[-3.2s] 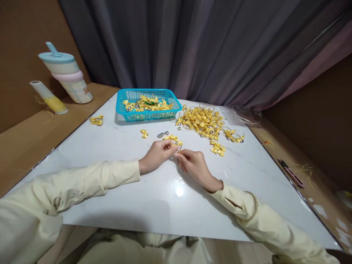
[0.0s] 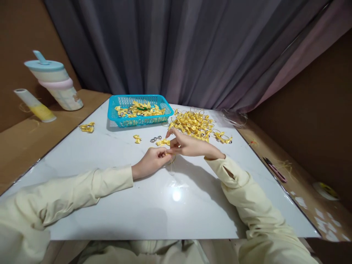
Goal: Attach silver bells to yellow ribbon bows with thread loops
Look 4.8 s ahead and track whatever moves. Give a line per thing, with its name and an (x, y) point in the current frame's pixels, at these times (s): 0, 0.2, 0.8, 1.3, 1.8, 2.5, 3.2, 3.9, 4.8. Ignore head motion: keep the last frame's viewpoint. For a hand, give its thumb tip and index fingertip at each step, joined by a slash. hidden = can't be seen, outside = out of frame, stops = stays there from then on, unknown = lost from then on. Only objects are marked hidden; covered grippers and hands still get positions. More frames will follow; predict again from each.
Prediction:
yellow ribbon bow with loop: (171, 156) (170, 155) (173, 158) (175, 157) (175, 160) (177, 165) (173, 161) (171, 167) (172, 166)
needle with yellow thread: (171, 152) (171, 152) (172, 151) (175, 143) (199, 119) (196, 122) (197, 121) (190, 119) hidden
left hand: (172, 156)/(167, 162) (173, 156)/(166, 162) (173, 157)/(168, 163) (175, 159)/(170, 166) (175, 164)/(166, 168) (176, 167)/(169, 172) (175, 152)/(172, 163) (178, 159)/(179, 162) (176, 157)/(182, 164)
right hand: (169, 152)/(167, 141) (170, 152)/(168, 140) (172, 152)/(169, 138) (176, 143)/(176, 128) (198, 117)/(209, 105) (195, 119)/(206, 108) (198, 120)/(207, 106) (191, 116)/(200, 108) unknown

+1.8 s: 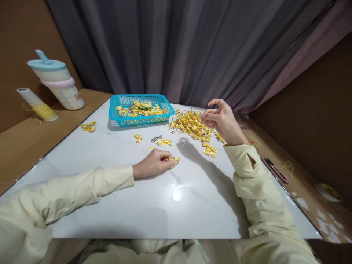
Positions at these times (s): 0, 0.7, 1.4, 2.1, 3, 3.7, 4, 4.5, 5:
yellow ribbon bow with loop: (176, 160) (178, 164) (174, 160) (172, 166) (173, 165) (173, 161) (172, 160) (170, 159) (168, 159)
pink thread snips: (277, 171) (277, 171) (277, 171) (277, 171) (277, 171) (268, 169) (270, 160) (178, 165) (172, 161)
needle with yellow thread: (200, 119) (198, 121) (198, 120) (192, 118) hidden hidden hidden hidden hidden
left hand: (176, 163)/(168, 168) (177, 167)/(170, 171) (176, 151)/(173, 162) (179, 159)/(181, 161) (177, 156)/(183, 164) (175, 152)/(182, 159) (176, 151)/(181, 158) stops
right hand: (199, 116)/(210, 105) (197, 119)/(208, 107) (200, 119)/(209, 105) (192, 116)/(201, 107) unknown

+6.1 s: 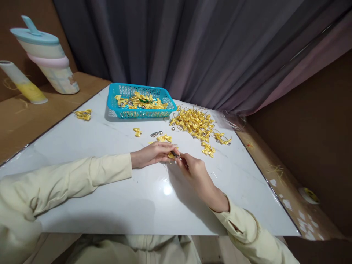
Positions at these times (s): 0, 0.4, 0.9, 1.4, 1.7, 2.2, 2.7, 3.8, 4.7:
yellow ribbon bow with loop: (171, 155) (172, 157) (178, 158) (177, 163) (173, 165) (178, 160) (171, 154) (175, 137) (179, 143)
pink thread snips: (181, 159) (181, 161) (206, 156) (213, 166) (215, 170) (219, 175) stops
left hand: (177, 146)/(179, 155) (178, 147)/(179, 156) (178, 149)/(177, 158) (181, 148)/(176, 161) (179, 153)/(172, 169) (164, 154)/(153, 163) (163, 161)/(155, 152) (169, 139)/(172, 137) (181, 144)/(181, 145)
right hand: (179, 159)/(176, 161) (177, 158)/(175, 161) (201, 156)/(204, 160) (203, 160)/(207, 159) (165, 153)/(160, 160) (183, 155)/(180, 151) (180, 156)/(176, 157) (176, 141)/(176, 124) (186, 137)/(178, 118)

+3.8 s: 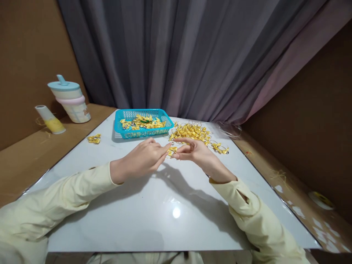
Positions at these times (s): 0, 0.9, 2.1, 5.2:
left hand: (167, 154)/(171, 152) (177, 158)/(177, 158) (173, 151)/(173, 153) unknown
right hand: (173, 155)/(173, 141) (181, 151)/(171, 137) (179, 155)/(177, 164) unknown

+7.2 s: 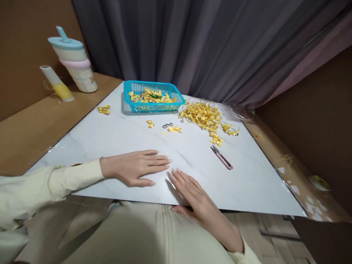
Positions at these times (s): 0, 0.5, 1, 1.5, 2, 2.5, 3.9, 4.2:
needle with yellow thread: (170, 167) (172, 169) (174, 158) (175, 148) (172, 152) (172, 164) (182, 160) (178, 160)
left hand: (153, 186)/(172, 169) (155, 186)/(173, 165) (202, 153)/(202, 157) (187, 142)/(182, 149) (186, 144)/(183, 148) (190, 137)/(191, 141) (196, 138)/(192, 138) (200, 136)/(196, 140)
right hand: (175, 206)/(170, 178) (175, 206)/(171, 201) (192, 145)/(188, 149) (188, 139)/(190, 146) (191, 146)/(185, 142) (194, 144)/(188, 149) (197, 129)/(199, 142) (201, 129)/(202, 140)

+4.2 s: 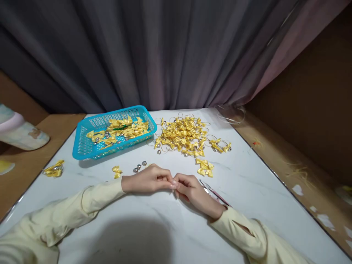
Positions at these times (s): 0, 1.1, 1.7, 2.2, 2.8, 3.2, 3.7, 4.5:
needle with yellow thread: (165, 184) (155, 188) (155, 190) (155, 192) (156, 193) (156, 193) (156, 192) hidden
left hand: (175, 185)/(172, 188) (175, 173)/(169, 176) (174, 173)/(169, 180) (176, 169)/(168, 176) (176, 169)/(167, 176) (175, 168)/(166, 176) (173, 164)/(169, 175) (172, 174)/(175, 168)
right hand: (172, 179)/(177, 192) (173, 180)/(175, 186) (176, 177)/(171, 185) (177, 177)/(170, 173) stops

